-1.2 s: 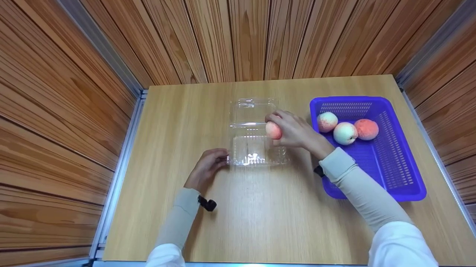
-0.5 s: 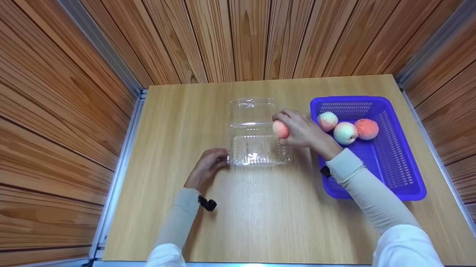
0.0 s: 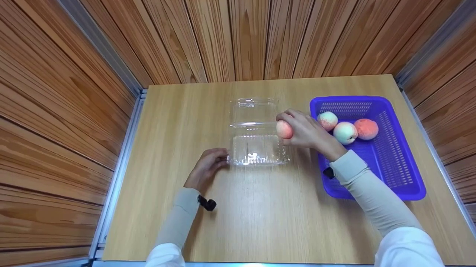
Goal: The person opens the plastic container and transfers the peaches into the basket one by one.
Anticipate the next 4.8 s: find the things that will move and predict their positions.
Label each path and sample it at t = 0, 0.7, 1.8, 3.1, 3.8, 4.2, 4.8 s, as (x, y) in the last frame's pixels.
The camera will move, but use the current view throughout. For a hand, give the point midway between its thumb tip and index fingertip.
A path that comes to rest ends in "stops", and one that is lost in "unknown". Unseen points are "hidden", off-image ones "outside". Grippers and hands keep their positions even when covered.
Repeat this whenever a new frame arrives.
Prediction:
pink and cream peach: (285, 129) (291, 127) (307, 121) (323, 124) (329, 126) (332, 128) (332, 135)
right hand: (283, 131) (289, 128) (307, 124) (321, 126) (327, 127) (329, 130) (329, 137)

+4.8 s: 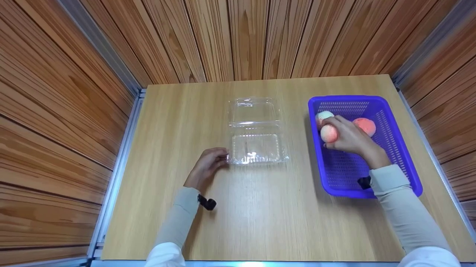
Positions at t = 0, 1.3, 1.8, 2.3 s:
pink and cream peach: (329, 133) (326, 142) (326, 147) (326, 148)
right hand: (327, 135) (324, 144) stops

